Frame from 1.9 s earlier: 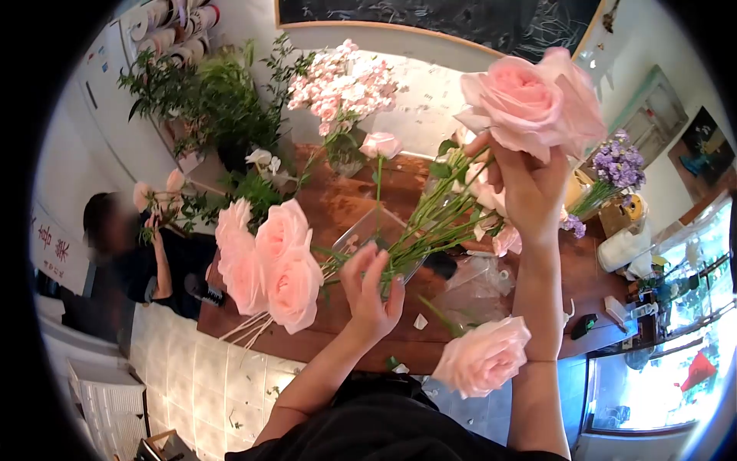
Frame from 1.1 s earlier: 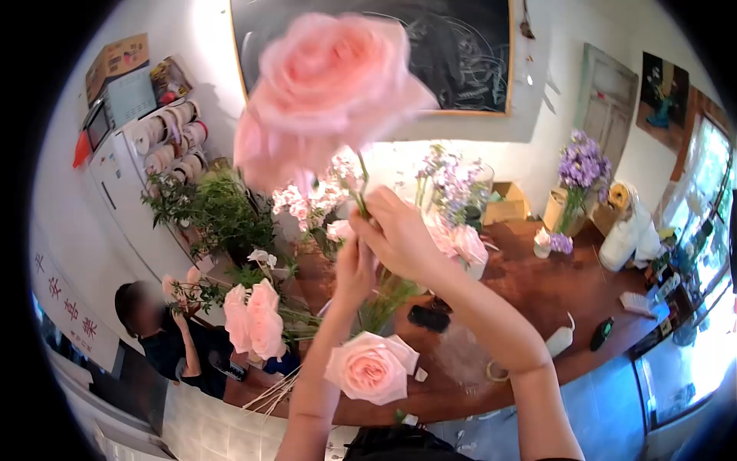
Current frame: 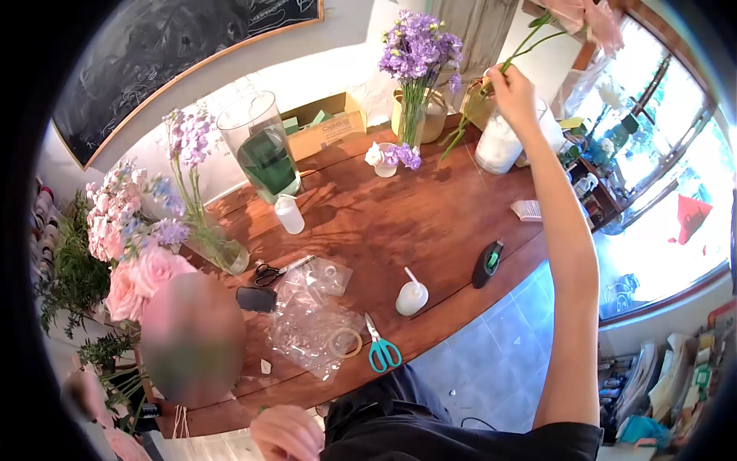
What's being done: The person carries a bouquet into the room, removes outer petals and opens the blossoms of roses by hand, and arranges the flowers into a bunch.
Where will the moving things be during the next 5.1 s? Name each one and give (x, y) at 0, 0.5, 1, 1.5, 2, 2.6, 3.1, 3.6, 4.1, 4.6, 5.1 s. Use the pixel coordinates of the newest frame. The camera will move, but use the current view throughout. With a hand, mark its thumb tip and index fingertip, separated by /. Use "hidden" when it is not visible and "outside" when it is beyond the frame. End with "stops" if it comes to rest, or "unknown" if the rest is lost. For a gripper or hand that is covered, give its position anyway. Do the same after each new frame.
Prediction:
pink rose sprig with two blooms: (541, 32) (396, 86) (373, 99) (362, 92) (346, 107) (333, 113) (332, 110) (331, 112) (330, 112) (268, 128) hidden
left hand: outside (355, 322)/(365, 326) (349, 251)/(356, 262) (354, 246)/(361, 254) (359, 242)/(367, 253) (357, 240)/(365, 249) (359, 243)/(365, 251) (361, 254)/(365, 258) (356, 269)/(360, 266) (253, 354)/(255, 356) (162, 384)/(150, 385)
right hand: (489, 69)/(489, 72) (397, 100)/(401, 99) (383, 124)/(390, 123) (374, 127)/(375, 126) (372, 136)/(373, 132) (369, 136)/(370, 135) (370, 133)/(368, 132) (372, 138)/(371, 134) (373, 128)/(372, 128) (317, 272)/(310, 267) (166, 354)/(162, 327)

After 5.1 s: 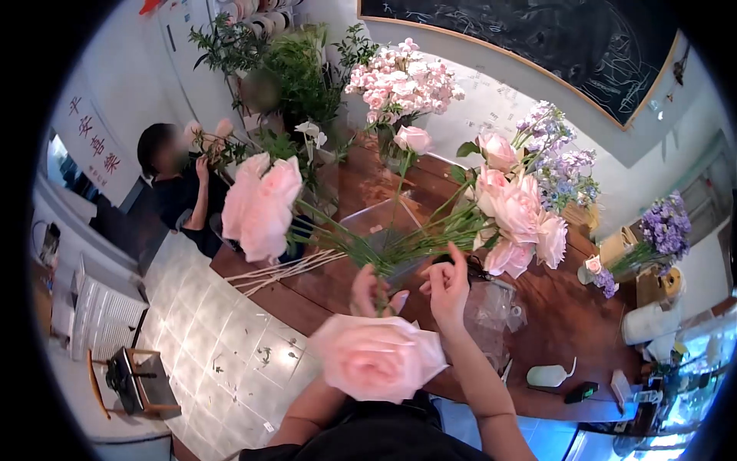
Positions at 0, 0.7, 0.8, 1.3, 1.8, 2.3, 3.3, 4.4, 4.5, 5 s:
large pink rose: (378, 357) (489, 163) (679, 304) hidden (348, 281) (309, 353) (329, 395) (313, 304) (304, 295) (322, 296)
large pink rose: (512, 205) (423, 132) (409, 143) (442, 150) (422, 198) stops
left hand: (399, 288)/(381, 275) (382, 220)/(375, 222) (383, 217)/(377, 216) (390, 216)/(389, 212) (361, 269)/(355, 250) (325, 314)/(325, 317) (337, 377)/(345, 358) (345, 312)/(314, 270) (341, 303)/(307, 266) (349, 301)/(318, 261)
right hand: (436, 271)/(452, 247) (471, 218)/(462, 209) (513, 223)/(507, 212) (608, 235)/(586, 240) (366, 287)/(374, 278) (352, 323)/(354, 312) (366, 345)/(359, 332) (411, 289)/(408, 312) (412, 301)/(416, 319) (381, 329)/(380, 333)

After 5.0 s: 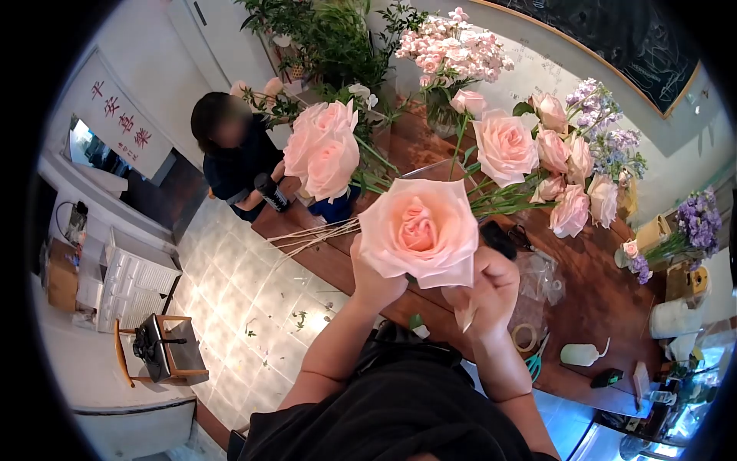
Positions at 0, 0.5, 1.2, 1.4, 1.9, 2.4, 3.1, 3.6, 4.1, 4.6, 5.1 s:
large pink rose: (419, 230) (422, 167) (446, 272) (451, 282) (350, 190) (354, 199) stops
large pink rose: (504, 148) (504, 148) (504, 148) (504, 148) (509, 145) (415, 105) (359, 110) stops
large pink rose: (552, 151) (552, 151) (552, 151) (552, 151) (552, 151) (552, 151) (508, 132) (490, 197) (445, 237) (473, 218) (459, 219)
left hand: (426, 248)/(396, 205) (431, 190)/(420, 179) (443, 280)/(439, 255) (436, 284)/(439, 260) (383, 209)/(378, 197) (492, 257)/(492, 245) (499, 159)/(498, 151) (482, 226)/(463, 185) (444, 217)/(458, 233) (488, 244)/(487, 215) (457, 219)/(449, 197)
right hand: (467, 272)/(464, 277) (441, 294)/(450, 295) (466, 322)/(467, 315) (486, 312)/(474, 319) (463, 224)/(469, 218) (424, 172)/(424, 163) (478, 241)/(477, 233) (474, 250)/(496, 238) (506, 277)/(520, 258) (499, 257)/(506, 268) (509, 213)/(507, 209)

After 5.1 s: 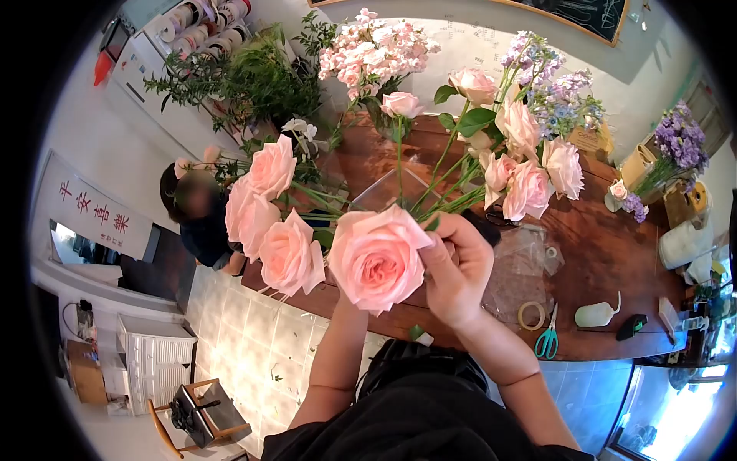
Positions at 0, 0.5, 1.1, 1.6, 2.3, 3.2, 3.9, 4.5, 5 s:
large pink rose: (378, 258) (364, 235) (368, 187) (375, 169) (380, 170) (410, 181) (450, 182) (420, 187) (419, 180)
left hand: (399, 241)/(385, 220) (374, 229)/(353, 206) (381, 203)/(375, 191) (384, 197)/(391, 195) (395, 198)/(401, 194) (410, 203)/(407, 197) (425, 214)/(417, 198) (414, 220)/(404, 210) (416, 209)/(403, 199)
right hand: (430, 235)/(427, 229) (428, 210)/(420, 223) (396, 276)/(413, 246) (405, 278)/(414, 259) (455, 193)/(466, 194) (398, 237)/(398, 225) (450, 220)/(464, 199) (478, 223)/(471, 215) (412, 311)/(408, 304)

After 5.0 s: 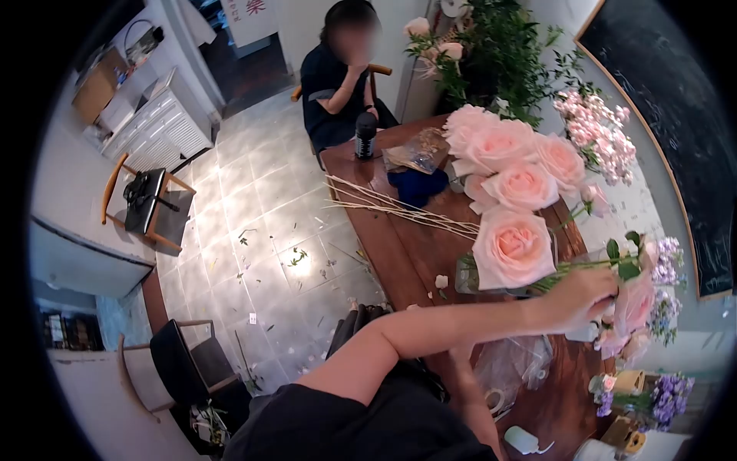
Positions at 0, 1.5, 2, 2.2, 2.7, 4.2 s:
large pink rose: (633, 303) (578, 306) hidden (728, 281) hidden (554, 226)
large pink rose: (622, 342) (622, 342) hidden hidden hidden (561, 327)
left hand: (606, 307)/(611, 297) (600, 314)/(612, 285) (516, 284)/(520, 278) (520, 270)/(524, 264) (515, 279)/(519, 272) (574, 305)/(572, 292)
right hand: (447, 324)/(449, 316) (563, 299)/(588, 290) (667, 326)/(656, 321) (674, 303)/(664, 302) (665, 343)/(656, 337) (615, 378)/(634, 358)

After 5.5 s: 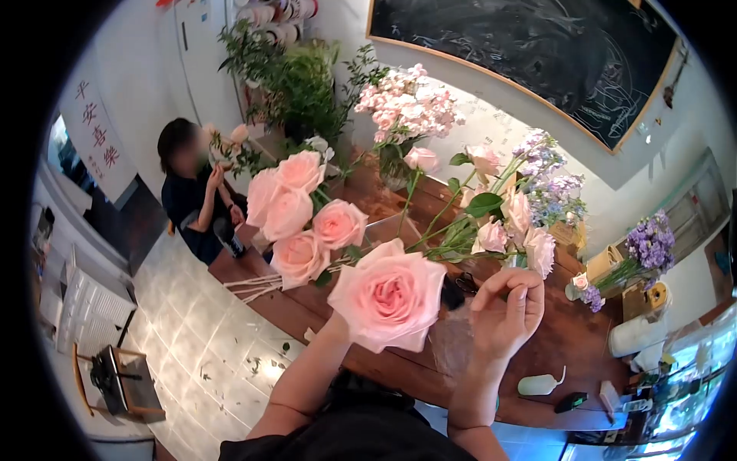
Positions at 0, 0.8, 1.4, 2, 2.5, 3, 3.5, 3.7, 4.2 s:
large pink rose: (388, 296) (388, 288) (396, 284) (393, 304) (432, 322) (409, 321) (415, 316) (419, 331) (431, 312)
left hand: (397, 260)/(406, 267) (400, 274)/(410, 263) (391, 260)/(405, 263) (370, 307)/(362, 310) (423, 334)/(423, 314) (408, 290)/(399, 290) (408, 320)/(400, 315) (410, 321)/(404, 314) (421, 311)/(420, 299)
right hand: (525, 285)/(501, 291) (485, 320)/(478, 326) (470, 339)/(469, 339) (406, 345)/(415, 341) (444, 318)/(431, 301) (443, 309)/(441, 317) (448, 342)/(445, 338) (452, 319)/(455, 328) (476, 298)/(463, 298)

